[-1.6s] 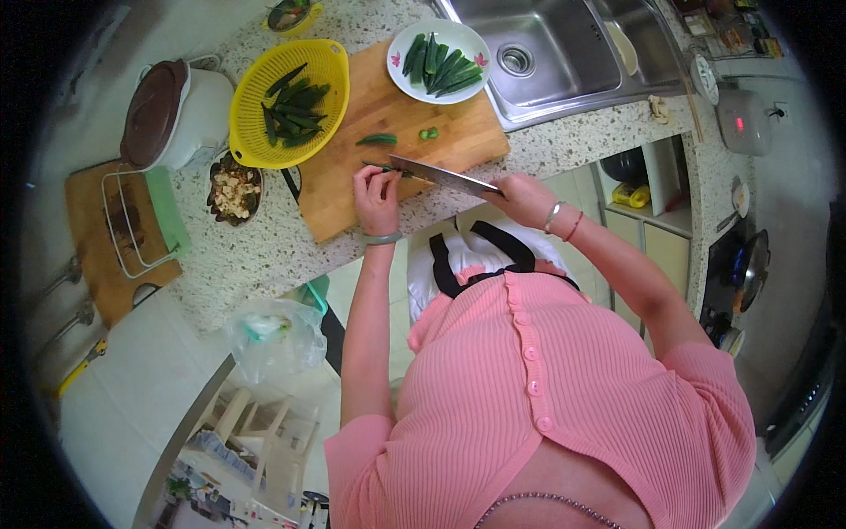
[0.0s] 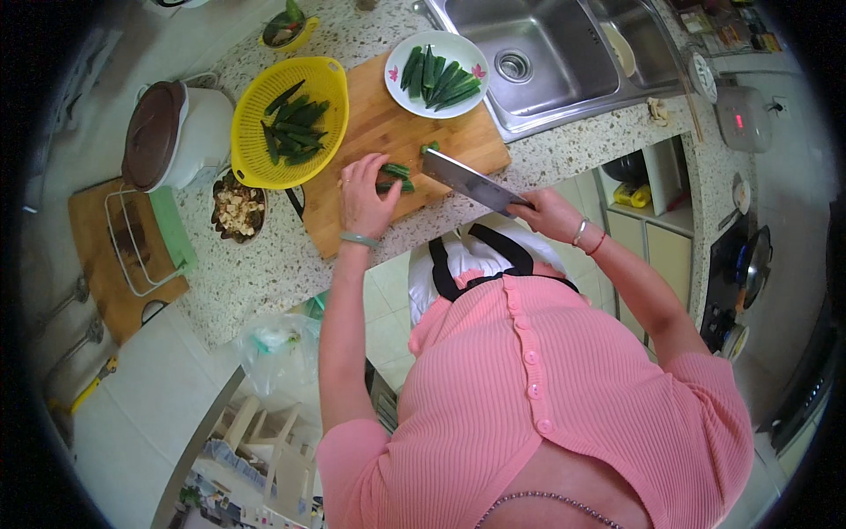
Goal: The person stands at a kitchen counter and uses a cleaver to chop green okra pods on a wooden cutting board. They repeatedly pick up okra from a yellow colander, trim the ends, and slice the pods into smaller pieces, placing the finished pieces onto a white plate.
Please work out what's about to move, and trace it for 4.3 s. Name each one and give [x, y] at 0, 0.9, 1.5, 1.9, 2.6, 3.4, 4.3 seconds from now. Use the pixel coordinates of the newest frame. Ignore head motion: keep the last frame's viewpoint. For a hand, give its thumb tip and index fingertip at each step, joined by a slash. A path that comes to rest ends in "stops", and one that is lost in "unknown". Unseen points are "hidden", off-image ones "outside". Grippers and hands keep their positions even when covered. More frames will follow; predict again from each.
steel cleaver with black handle: [476, 184] [506, 145] [505, 148] [494, 166] [384, 231] [362, 237] [430, 190]
bunch of green okra pods: [394, 177] [414, 90] [425, 64] [423, 72] hidden hidden hidden
okra stem ends: [430, 147] [430, 147] [430, 147] [430, 147] [322, 234] hidden hidden
left hand: [397, 180]/[387, 160] [426, 99]/[412, 86] [440, 85]/[435, 69] [430, 155]/[416, 122] [337, 233]/[316, 223] [266, 227]/[253, 216] [283, 125]/[279, 117]
right hand: [510, 209]/[517, 215] [530, 189]/[539, 207] [529, 189]/[536, 207] [518, 197]/[531, 215] [421, 250]/[444, 258] [405, 250]/[415, 242] [465, 222]/[470, 229]

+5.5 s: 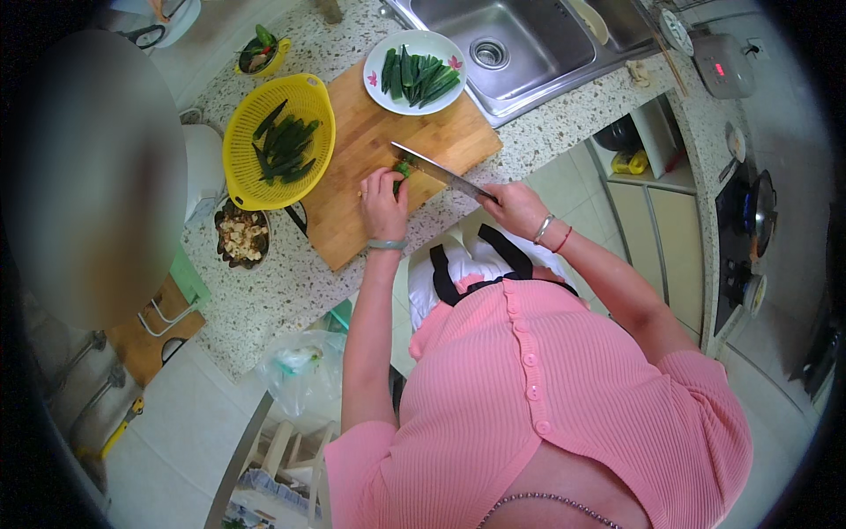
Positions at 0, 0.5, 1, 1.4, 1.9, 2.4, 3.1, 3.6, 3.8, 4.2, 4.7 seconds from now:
steel cleaver with black handle: [444, 173] [444, 178] [442, 179] [448, 179] [465, 175] [430, 221] [423, 156] [455, 169] [446, 181] [442, 186] [461, 176]
pair of green okra pods: [400, 175] [398, 181] [399, 181] [391, 182] [386, 180] [382, 184] stops
left hand: [405, 184]/[397, 176] [401, 189]/[391, 173] [401, 186]/[393, 175] [397, 189]/[388, 174] [404, 176]/[392, 161] [367, 208]/[369, 199] [315, 295]/[307, 290] [395, 194]/[390, 187] [397, 195]/[389, 192] [398, 195]/[390, 198] [389, 191]/[380, 188]
right hand: [480, 199]/[486, 201] [481, 206]/[487, 208] [481, 208]/[486, 210] [495, 202]/[491, 189] [518, 190]/[505, 170] [487, 205]/[468, 193] [465, 180]/[468, 172] [496, 188]/[499, 182] [490, 196]/[494, 191] [483, 201]/[491, 198] [503, 192]/[507, 191]

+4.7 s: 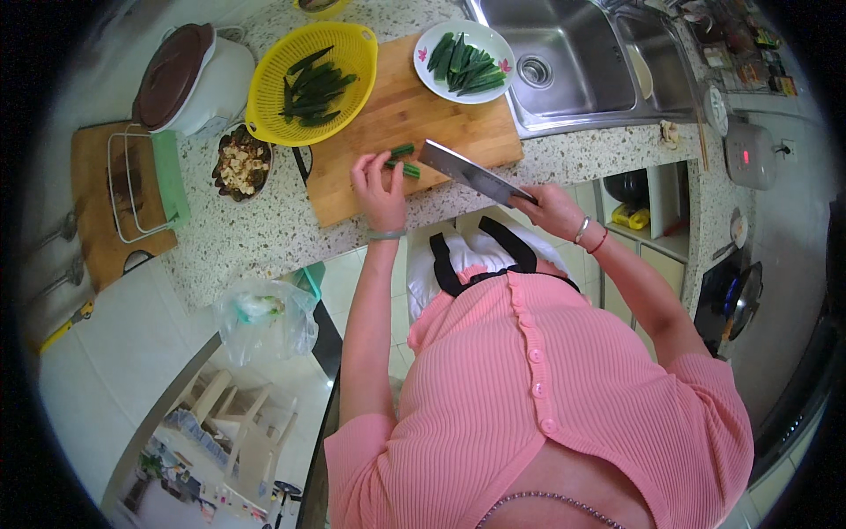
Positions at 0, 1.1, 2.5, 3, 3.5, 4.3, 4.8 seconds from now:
steel cleaver with black handle: [475, 173] [462, 172] [518, 163] [499, 168] [485, 161] [440, 168] [461, 168]
pair of green okra pods: [402, 160] [405, 163] [436, 49] [436, 51] [436, 51] hidden hidden
left hand: [400, 165]/[393, 160] [404, 166]/[397, 162] [429, 63]/[427, 49] [441, 152]/[434, 146] [428, 164]/[423, 161] [310, 108]/[307, 96] [325, 92]/[319, 66]
right hand: [511, 201]/[514, 201] [497, 197]/[505, 200] [541, 202]/[542, 216] [522, 205]/[527, 221] [518, 197]/[516, 196] [488, 195]/[485, 181] [496, 209]/[498, 198]

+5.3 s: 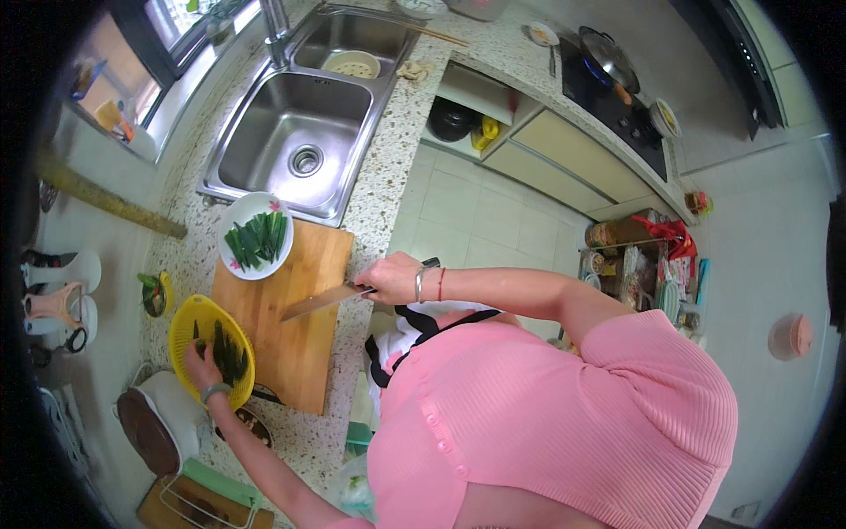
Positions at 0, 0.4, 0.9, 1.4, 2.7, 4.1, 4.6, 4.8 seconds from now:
steel cleaver with black handle: [324, 300] [321, 277] [335, 276] [334, 281] [350, 284] [312, 259] [333, 284] [336, 293]
pair of green okra pods: [201, 348] [301, 315] [305, 312] [308, 303] [292, 324] stops
left hand: [203, 348]/[195, 344] [295, 321]/[291, 314] [313, 324]/[293, 316] [315, 309]/[300, 304] [298, 315]/[282, 313] [303, 379]/[292, 376] [318, 323]/[309, 323] [317, 323]/[310, 326]
right hand: [366, 296]/[365, 290] [370, 284]/[366, 278] [376, 281]/[374, 274] [374, 285]/[371, 279] [389, 269]/[372, 260] [354, 253]/[357, 249] [366, 269]/[370, 261] [367, 273]/[374, 263]

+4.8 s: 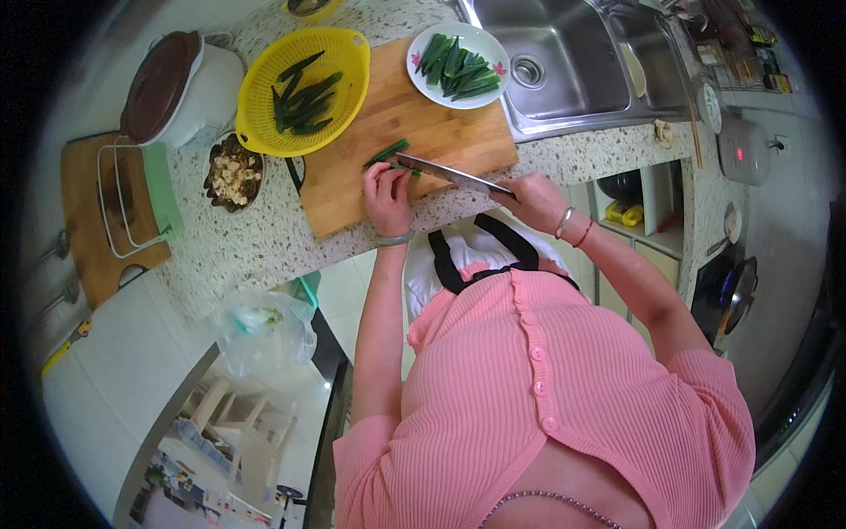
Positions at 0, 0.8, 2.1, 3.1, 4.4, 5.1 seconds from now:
steel cleaver with black handle: [453, 176] [474, 171] [486, 167] [495, 161] [468, 174] [466, 155]
pair of green okra pods: [395, 157] [398, 159] [403, 166] [433, 50] [430, 58] hidden
left hand: [408, 174]/[401, 169] [404, 165]/[393, 159] [407, 167]/[397, 151] [457, 66]/[440, 49] [309, 96]/[298, 79] [376, 157]/[376, 137]
right hand: [495, 195]/[504, 195] [516, 192]/[521, 193] [522, 192]/[529, 193] [526, 199]/[530, 206] [498, 207]/[504, 211] [489, 197]/[493, 206]

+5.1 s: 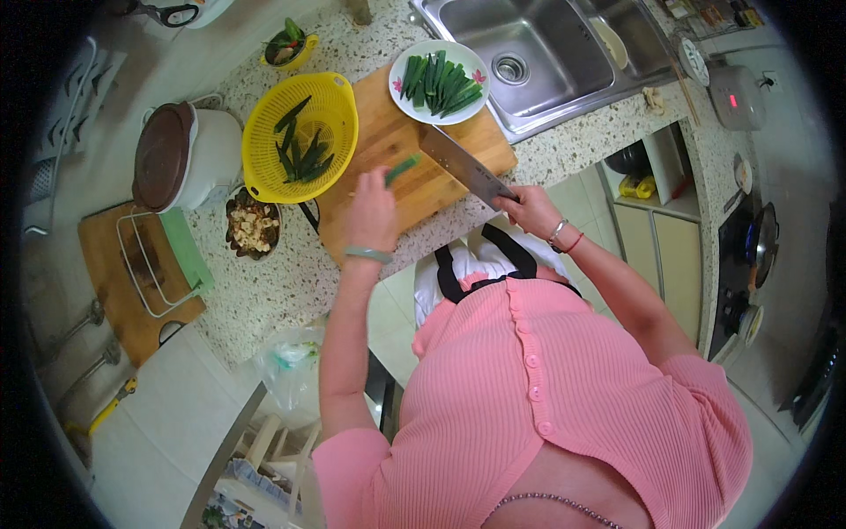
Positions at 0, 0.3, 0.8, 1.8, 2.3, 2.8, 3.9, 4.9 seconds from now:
steel cleaver with black handle: [465, 167] [465, 173] [458, 182] [449, 189] [441, 188] [466, 186] [477, 171] [473, 178]
green okra pod: [399, 169] [411, 180] [408, 183] [402, 183] [390, 186] [405, 191] stops
left hand: [381, 187]/[376, 168] [408, 197]/[399, 171] [409, 187]/[404, 175] [404, 190]/[397, 186] [402, 193]/[395, 193] [379, 182]/[371, 173] [418, 182]/[416, 166] [410, 181]/[411, 170]
right hand: [495, 202]/[501, 210] [498, 205]/[506, 210] [495, 208]/[501, 208] [490, 211]/[495, 212] [478, 213]/[488, 212] [505, 212]/[512, 213] stops

